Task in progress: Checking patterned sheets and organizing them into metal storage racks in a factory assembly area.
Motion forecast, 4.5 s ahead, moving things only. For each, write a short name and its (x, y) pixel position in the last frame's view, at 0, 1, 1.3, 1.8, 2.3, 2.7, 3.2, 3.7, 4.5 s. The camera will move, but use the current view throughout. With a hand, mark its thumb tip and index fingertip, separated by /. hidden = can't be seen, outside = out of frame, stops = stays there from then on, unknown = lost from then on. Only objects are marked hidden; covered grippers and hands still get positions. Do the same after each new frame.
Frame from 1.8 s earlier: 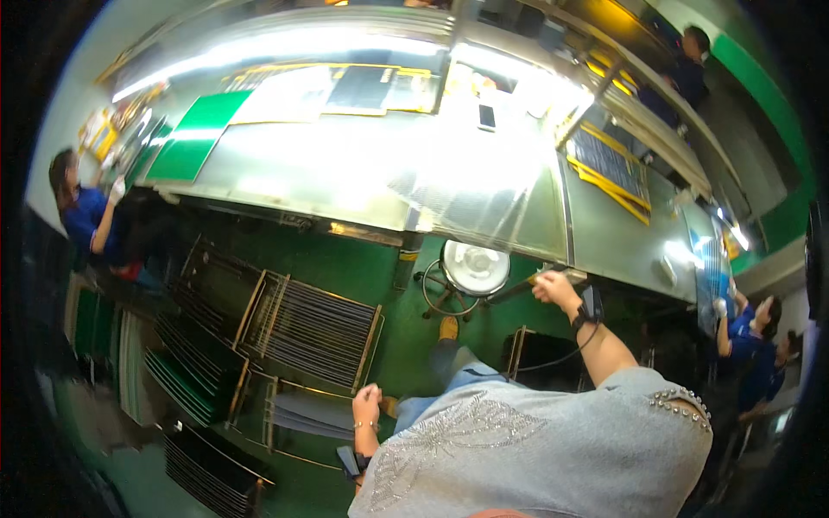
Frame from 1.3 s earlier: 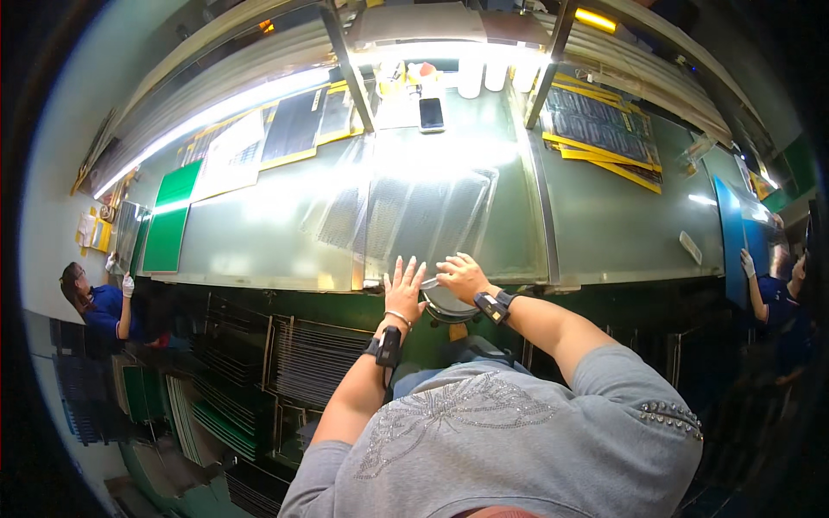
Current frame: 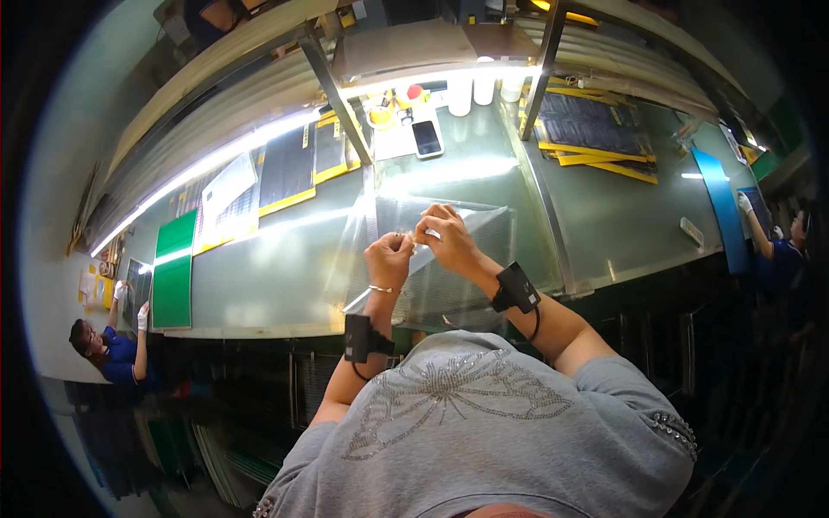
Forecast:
clear patterned film sheet: (434, 259) (435, 229) (435, 227) (436, 225) (454, 240) (419, 257) (435, 258) (434, 254) (451, 242)
left hand: (407, 236)/(404, 242) (410, 217)/(414, 221) (342, 214)/(345, 217) (429, 248)/(440, 240) (444, 255)/(468, 241) (437, 243)/(447, 238) (453, 243)/(455, 249) (458, 239)/(456, 246) (438, 240)/(438, 244)
right hand: (421, 235)/(422, 234) (510, 171)/(510, 166) (597, 174)/(603, 174) (529, 320)/(523, 294) (495, 261)/(496, 258) (454, 228)/(458, 226) (468, 242)/(467, 239) (475, 241)/(477, 235) (572, 190)/(575, 189)

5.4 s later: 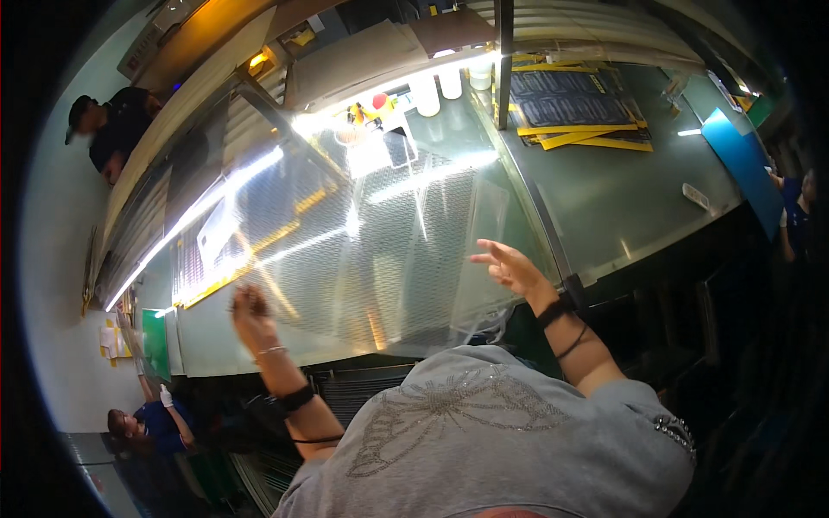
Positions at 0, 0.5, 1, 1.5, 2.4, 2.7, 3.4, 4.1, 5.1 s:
clear patterned film sheet: (356, 246) (417, 288) (441, 280) (357, 274) (459, 243) (453, 251) (454, 246) (450, 243) (410, 264)
crumpled clear tape strips: hidden hidden (491, 203) (501, 184) (522, 144) (530, 169) (511, 146) hidden (545, 224)
left hand: (236, 292)/(241, 288) (392, 250)/(361, 221) (417, 219)/(414, 220) (201, 260)/(205, 257) (401, 222)/(405, 225) (416, 217)/(421, 220) (452, 208)/(447, 211) (452, 205)/(448, 204) (298, 248)/(301, 256)
right hand: (499, 240)/(482, 246) (485, 252)/(485, 253) (497, 228)/(498, 246) (506, 232)/(512, 230) (540, 149)/(562, 157) (540, 156)/(553, 167) (466, 203)/(468, 201) (467, 206)/(477, 189) (573, 189)/(574, 194)

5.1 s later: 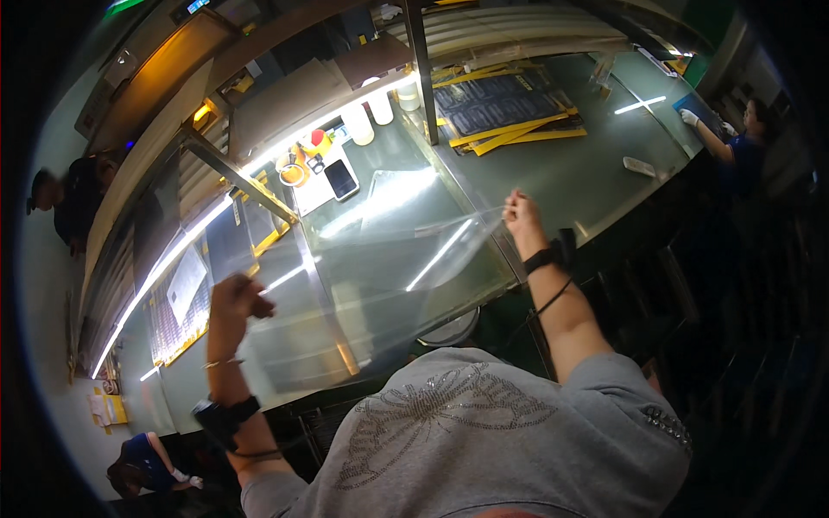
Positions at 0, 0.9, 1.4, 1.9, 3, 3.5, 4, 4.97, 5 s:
clear patterned film sheet: (363, 285) (449, 262) (498, 222) (540, 179) (427, 227) (419, 218) (347, 266) (305, 315) (305, 315)
crumpled clear tape strips: (490, 227) (516, 286) (583, 239) (696, 208) (486, 138) (492, 144) (642, 156) (515, 250) (509, 246)
left hand: (256, 284)/(260, 291) (350, 247)/(346, 244) (445, 179)/(421, 126) (381, 123)/(393, 128) (411, 150)/(413, 156) (436, 139)/(431, 149) (233, 216)/(241, 224) (278, 352)/(283, 350) (276, 350)/(281, 348)
right hand: (512, 188)/(513, 192) (539, 273)/(540, 280) (613, 210)/(619, 209) (733, 149)/(725, 140) (447, 144)/(454, 129) (478, 78)/(483, 86) (661, 123)/(662, 128) (471, 220)/(472, 229) (466, 212)/(467, 221)

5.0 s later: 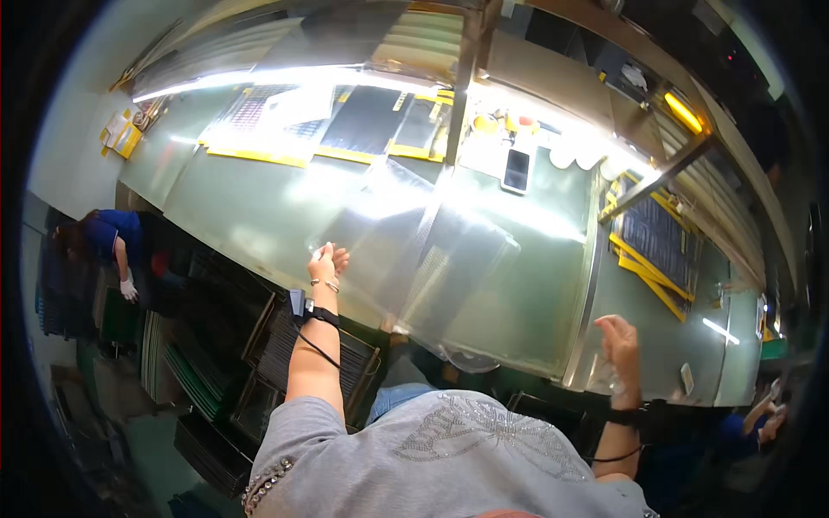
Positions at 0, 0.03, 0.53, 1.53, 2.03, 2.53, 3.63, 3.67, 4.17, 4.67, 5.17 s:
white rectangular panel: hidden hidden hidden (312, 222) (265, 322) (258, 318) (231, 417) (229, 425) (235, 410) (220, 368) (217, 335)
clear patterned film sheet: hidden hidden hidden (318, 222) (271, 312) (265, 308) (308, 173) (315, 184) (414, 222) (395, 250) (395, 250)
clear film sheet: hidden hidden hidden hidden hidden hidden hidden hidden hidden (220, 368) (217, 335)
crumpled clear tape strips: (604, 369) (607, 365) (439, 158) (500, 261) (382, 393) (361, 380) (408, 158) (414, 158) (510, 227) (353, 371) (332, 404)
left hand: (326, 243)/(331, 245) (326, 240)/(331, 242) (329, 246)/(305, 245) (269, 293)/(278, 283) (275, 346)/(278, 334) (269, 343)/(275, 330) (239, 474)/(236, 464) (240, 476)/(236, 467) (242, 478)/(240, 467) (239, 442)/(236, 422) (208, 381)/(218, 350)
right hand: (599, 319)/(592, 325) (605, 312)/(598, 318) (416, 108)/(411, 114) (438, 222)/(449, 239) (320, 394)/(308, 363) (313, 380)/(304, 364) (386, 110)/(383, 118) (403, 126)/(400, 133) (504, 210)/(506, 210) (297, 313)/(293, 319) (282, 396)/(249, 394)

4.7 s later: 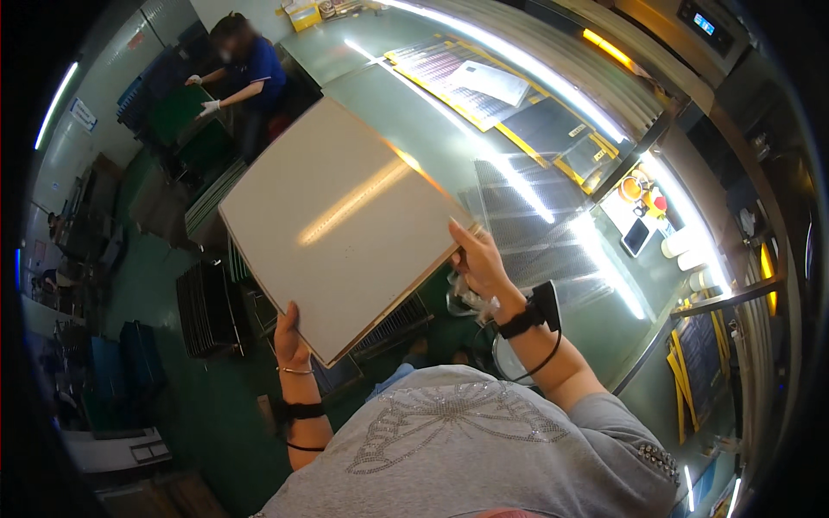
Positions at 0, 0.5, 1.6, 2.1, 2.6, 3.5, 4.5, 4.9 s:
white rectangular panel: (339, 227) (369, 194) (377, 237) (242, 367) (248, 422) (283, 361) (286, 353) (287, 353)
clear film sheet: (339, 227) (366, 196) (404, 203) (533, 201) (560, 245) hidden hidden hidden
crumpled clear tape strips: (469, 298) (431, 315) (459, 213) hidden hidden hidden (507, 421) (501, 425)
left hand: (290, 304)/(297, 286) (315, 230)/(343, 212) (328, 272)/(330, 264) (223, 390)/(220, 386) (256, 449)/(253, 452) (286, 388)/(283, 385) (296, 385)/(291, 379) (293, 381)/(280, 377)
right hand: (459, 223)/(445, 227) (385, 284)/(360, 262) (442, 152)/(434, 147) (602, 243)/(599, 247) (630, 265)/(629, 257) (484, 386)/(496, 392) (489, 400)/(495, 404) (481, 400)/(486, 406)

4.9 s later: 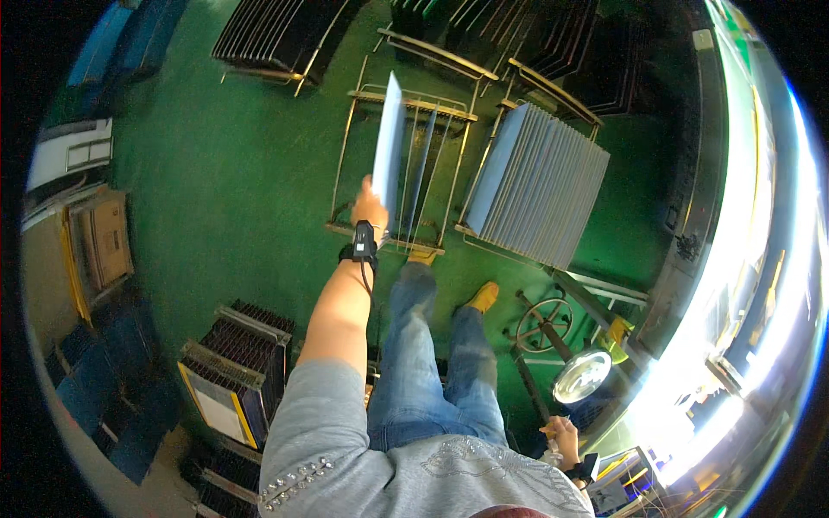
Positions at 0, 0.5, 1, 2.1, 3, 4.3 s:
clear film sheet: hidden hidden (697, 402) (712, 396) (718, 457) (710, 481)
crumpled clear tape strips: (552, 449) (527, 450) hidden hidden hidden hidden
left hand: (374, 198)/(360, 177) (419, 256)/(404, 244) (599, 385)/(599, 397) (726, 288)/(730, 266) (708, 432)/(705, 427) (731, 453)/(729, 450)
right hand: (555, 416)/(549, 419) (549, 423)/(552, 408) (599, 405)/(620, 386) (669, 397)/(674, 393) (707, 440)/(708, 441) (685, 474)/(684, 475)

